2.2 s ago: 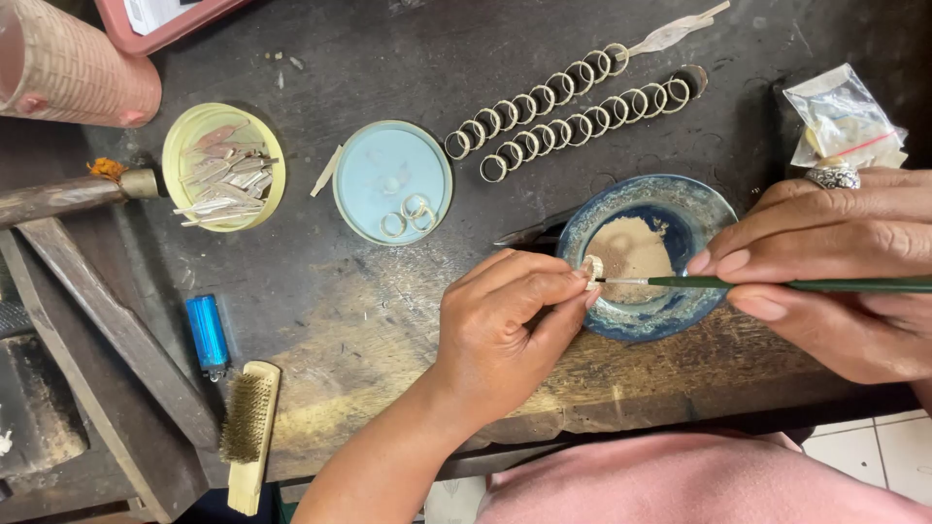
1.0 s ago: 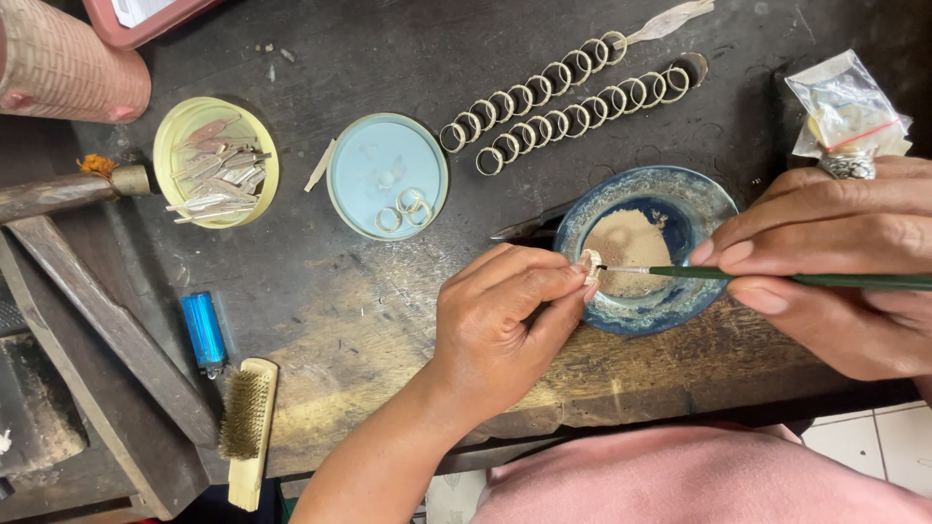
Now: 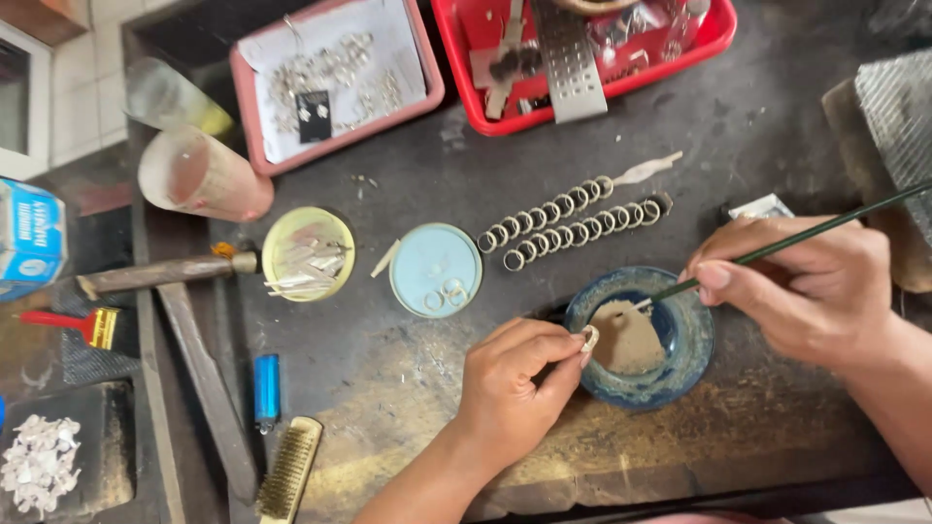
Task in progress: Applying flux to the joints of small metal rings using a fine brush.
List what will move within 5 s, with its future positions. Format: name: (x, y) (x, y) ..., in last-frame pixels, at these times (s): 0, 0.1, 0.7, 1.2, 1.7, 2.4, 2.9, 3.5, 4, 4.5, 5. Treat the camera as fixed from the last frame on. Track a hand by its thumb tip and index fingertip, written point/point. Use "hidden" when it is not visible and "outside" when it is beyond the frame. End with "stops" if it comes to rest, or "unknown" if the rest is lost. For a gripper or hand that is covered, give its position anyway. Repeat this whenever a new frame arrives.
fine green-handled paintbrush: (786, 243) (784, 245) (759, 232) (768, 242) (767, 242) (685, 268) (729, 277) (800, 291) (704, 235) stops
small silver ring: (588, 339) (588, 337) (572, 320) (611, 423) (639, 476) (589, 402) (592, 403) (584, 345) (558, 296) stops
left hand: (589, 349)/(588, 347) (588, 349)/(586, 343) (568, 331)/(566, 330) (598, 428)/(600, 421) (624, 472)/(626, 469) (581, 408)/(579, 396) (584, 405)/(582, 398) (575, 346)/(572, 335) (548, 297)/(548, 292) stops
right hand: (699, 268)/(695, 275) (699, 271)/(697, 278) (708, 240)/(705, 254) (699, 257)/(699, 272) (686, 262)/(693, 278) (658, 302)/(666, 295) (879, 327)/(865, 313) (795, 282)/(780, 286) (652, 244)/(659, 265) (646, 250)/(650, 261) (648, 250)/(653, 263)

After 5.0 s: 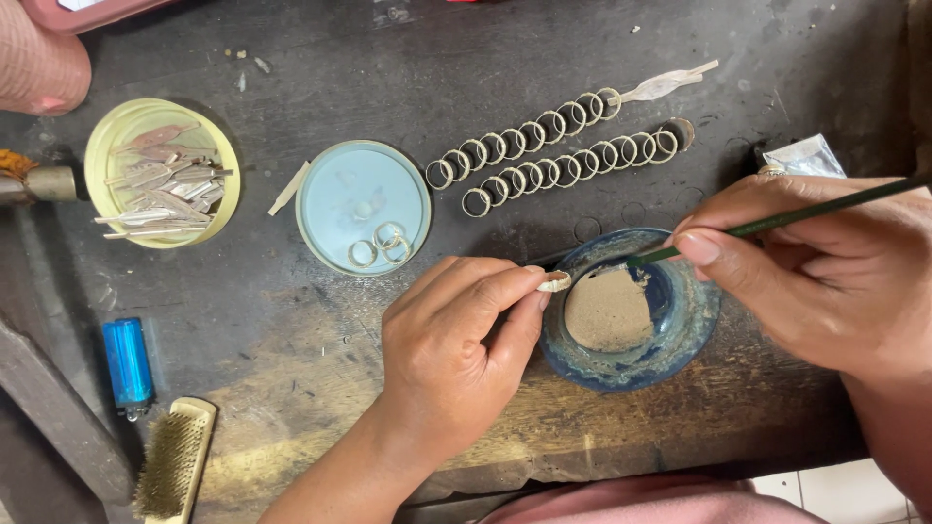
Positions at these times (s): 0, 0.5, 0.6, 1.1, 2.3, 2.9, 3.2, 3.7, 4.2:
fine green-handled paintbrush: (779, 221) (815, 321) (824, 333) (804, 357) (780, 340) (777, 204) (785, 228) (807, 342) (804, 363)
small silver ring: (553, 281) (566, 292) (568, 295) (564, 302) (570, 306) (567, 301) (568, 306) (573, 314) (574, 314)
left hand: (538, 280)/(541, 276) (560, 302)/(557, 298) (563, 309)/(560, 308) (551, 298)/(555, 296) (552, 301)/(560, 299) (560, 303)/(558, 305) (551, 301)/(559, 299) (558, 311)/(565, 301) (558, 311)/(566, 301)
right hand: (685, 222)/(686, 240) (783, 317)/(758, 291) (789, 331)/(769, 303) (737, 343)/(723, 313) (745, 333)/(722, 306) (684, 213)/(683, 233) (714, 224)/(706, 246) (757, 342)/(734, 309) (748, 356)/(729, 326)

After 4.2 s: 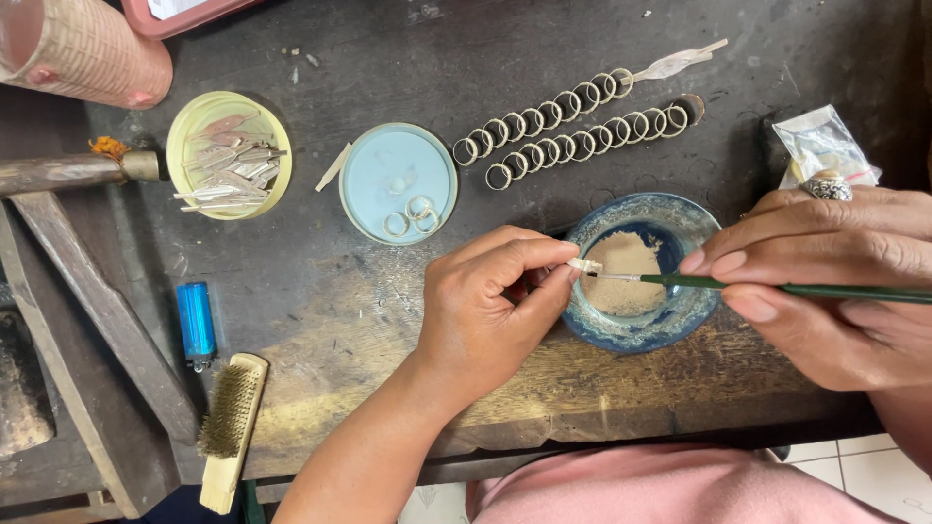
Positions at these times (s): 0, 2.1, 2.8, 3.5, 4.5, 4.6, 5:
fine green-handled paintbrush: (786, 287) outside (771, 166) (774, 170) (771, 312) stops
small silver ring: (585, 265) (578, 253) stops
right hand: (736, 284)/(721, 260) outside (698, 171)/(698, 189) (696, 173)/(699, 198) (717, 297)/(705, 274) stops

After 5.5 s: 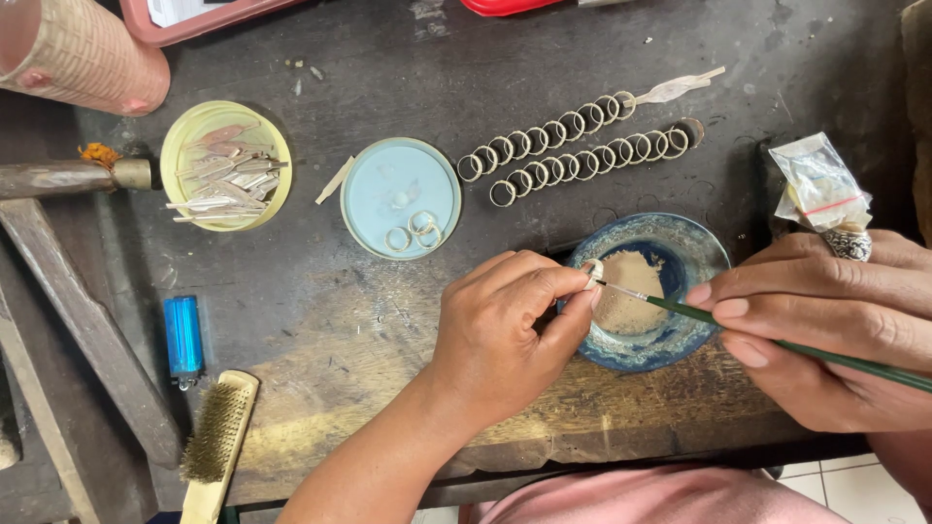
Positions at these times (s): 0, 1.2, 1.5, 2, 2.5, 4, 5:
fine green-handled paintbrush: (772, 341) (774, 333) (778, 338) (850, 273) outside (849, 246) (860, 226)
small silver ring: (593, 272) (593, 272) (596, 275) (601, 277) (624, 303) (579, 410) (503, 180)
left hand: (592, 283)/(588, 283) (591, 281)/(589, 281) (591, 282)/(590, 281) (593, 282)/(592, 285) (607, 304)/(604, 302) (560, 398)/(556, 384) (488, 167)/(494, 176)
right hand: (731, 327)/(720, 302) (730, 324)/(715, 297) (735, 329)/(720, 302) (796, 263)/(788, 244) (895, 162)/(867, 122) (794, 225)/(768, 201) (800, 202)/(798, 175)

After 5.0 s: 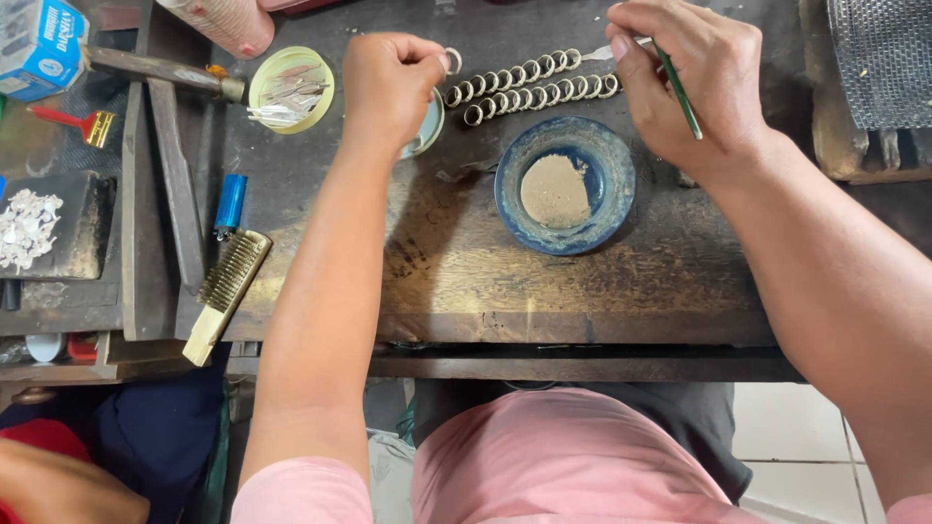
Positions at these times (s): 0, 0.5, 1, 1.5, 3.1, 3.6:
fine green-handled paintbrush: (663, 58) (711, 37) (701, 58) (698, 59) (695, 63) (686, 39)
small silver ring: (450, 61) outside (446, 106) (445, 111) (464, 108) (464, 108)
left hand: (446, 60)/(450, 68) (524, 5)/(512, 3) (436, 106)/(440, 110) (427, 113)/(436, 119) (459, 115)/(439, 150) (469, 171)/(410, 90)
right hand: (615, 36)/(612, 18) outside (662, 3)/(665, 14) (658, 9)/(671, 34) (654, 14)/(643, 27) (645, 14)/(634, 1)

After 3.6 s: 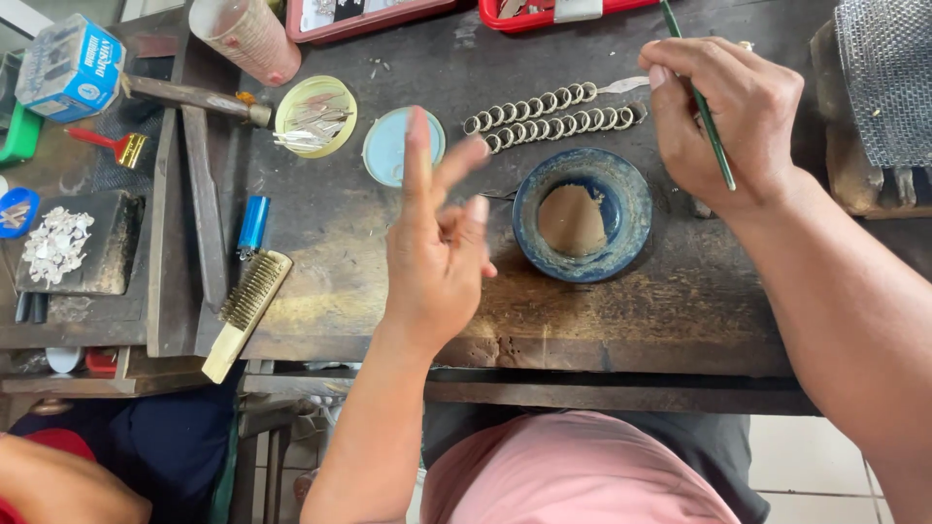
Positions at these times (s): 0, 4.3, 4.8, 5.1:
fine green-handled paintbrush: (696, 90) (686, 87) (678, 87) (677, 88)
right hand: (657, 67)/(646, 55) (651, 64)/(632, 62) stops

